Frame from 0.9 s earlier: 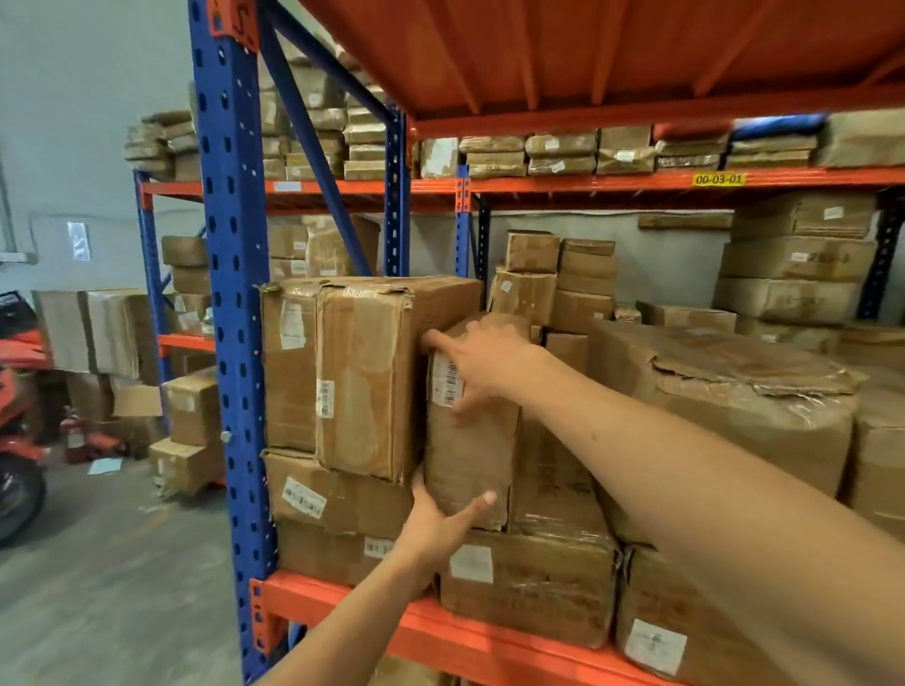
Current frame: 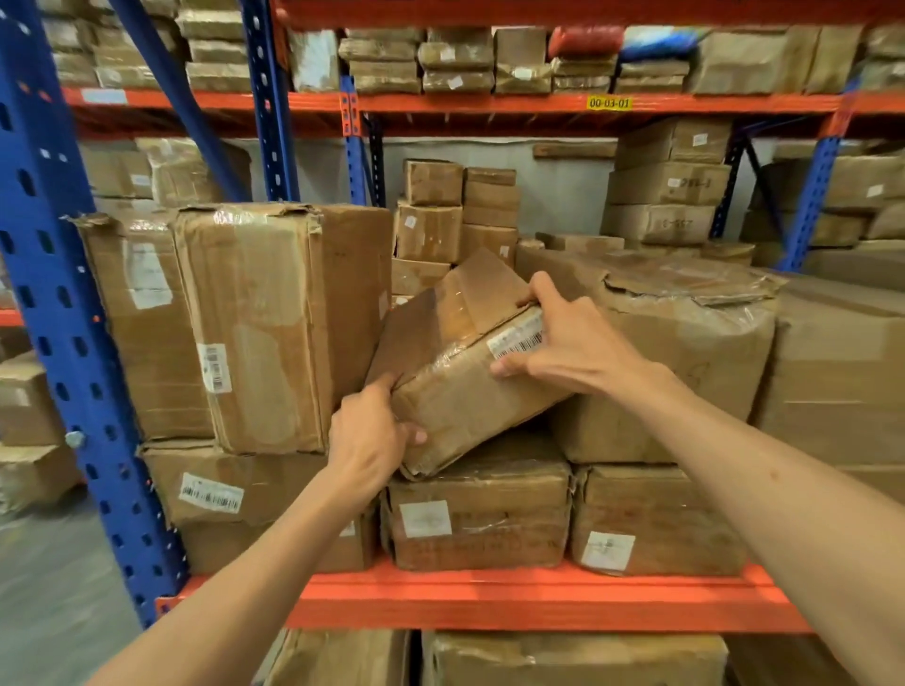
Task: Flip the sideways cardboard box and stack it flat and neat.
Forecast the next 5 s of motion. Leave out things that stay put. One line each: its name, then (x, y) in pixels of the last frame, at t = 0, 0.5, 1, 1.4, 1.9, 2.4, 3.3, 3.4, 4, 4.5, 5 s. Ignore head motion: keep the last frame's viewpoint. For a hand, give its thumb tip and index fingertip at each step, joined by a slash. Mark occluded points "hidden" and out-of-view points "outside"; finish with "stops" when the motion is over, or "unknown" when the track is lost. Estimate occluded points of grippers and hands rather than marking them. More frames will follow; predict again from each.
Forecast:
cardboard box with large barcode label: (474, 379) (472, 409) (472, 413) (466, 428) stops
taped cardboard box with small barcode label: (271, 328) (271, 328) (271, 328) (271, 328) (296, 334) (384, 329) (470, 322) stops
left hand: (419, 433)/(395, 370) (422, 451)/(416, 368) (436, 456)/(427, 377) (310, 385)/(269, 418) (301, 400)/(242, 394) (355, 384)/(306, 330) (425, 349)/(407, 288) (426, 350)/(405, 288) (386, 359)/(314, 271) (216, 382)/(81, 340) (221, 398)/(122, 340)
right hand: (487, 368)/(523, 307) (499, 432)/(517, 360) (468, 414)/(475, 351) (238, 258)/(228, 137) (261, 315)/(222, 200) (410, 321)/(434, 226) (483, 361)/(485, 272) (482, 362)/(484, 273) (457, 328)/(467, 239) (222, 319)/(224, 203) (111, 302)/(82, 207)

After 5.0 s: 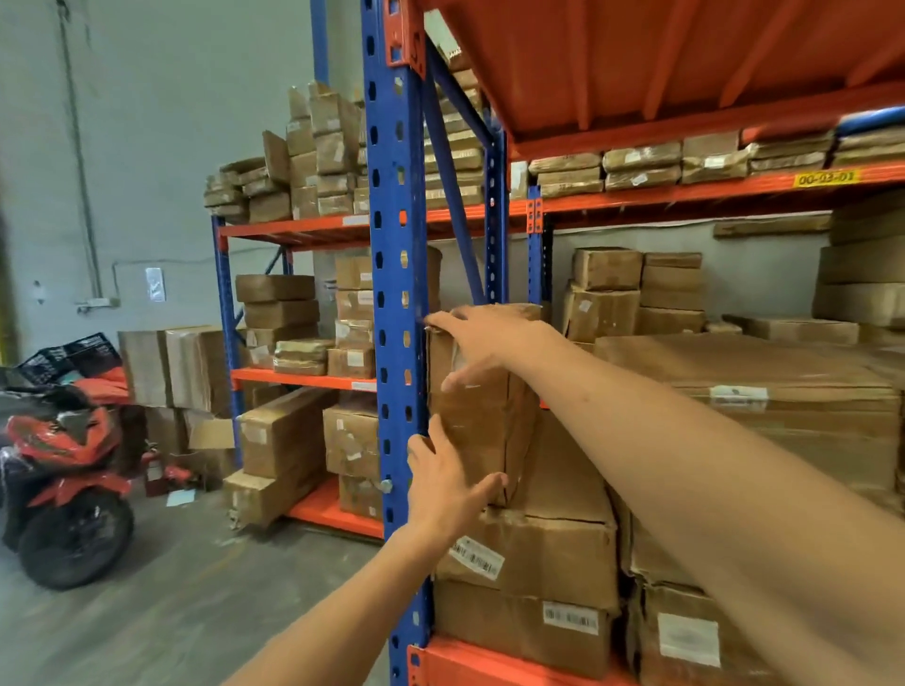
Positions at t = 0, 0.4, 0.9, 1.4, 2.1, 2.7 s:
worn cardboard box with torn white label: (478, 403) (512, 403) (527, 405) (509, 426) (515, 465) (523, 457)
left hand: (504, 470)/(432, 412) (515, 458)/(450, 410) (534, 445)/(470, 418) (498, 484)/(443, 430) (478, 505)/(456, 430) (504, 532)/(499, 415)
right hand: (441, 384)/(425, 313) (492, 390)/(489, 310) (530, 391)/(546, 311) (524, 423)/(563, 348) (550, 476)/(602, 444) (549, 465)/(566, 428)

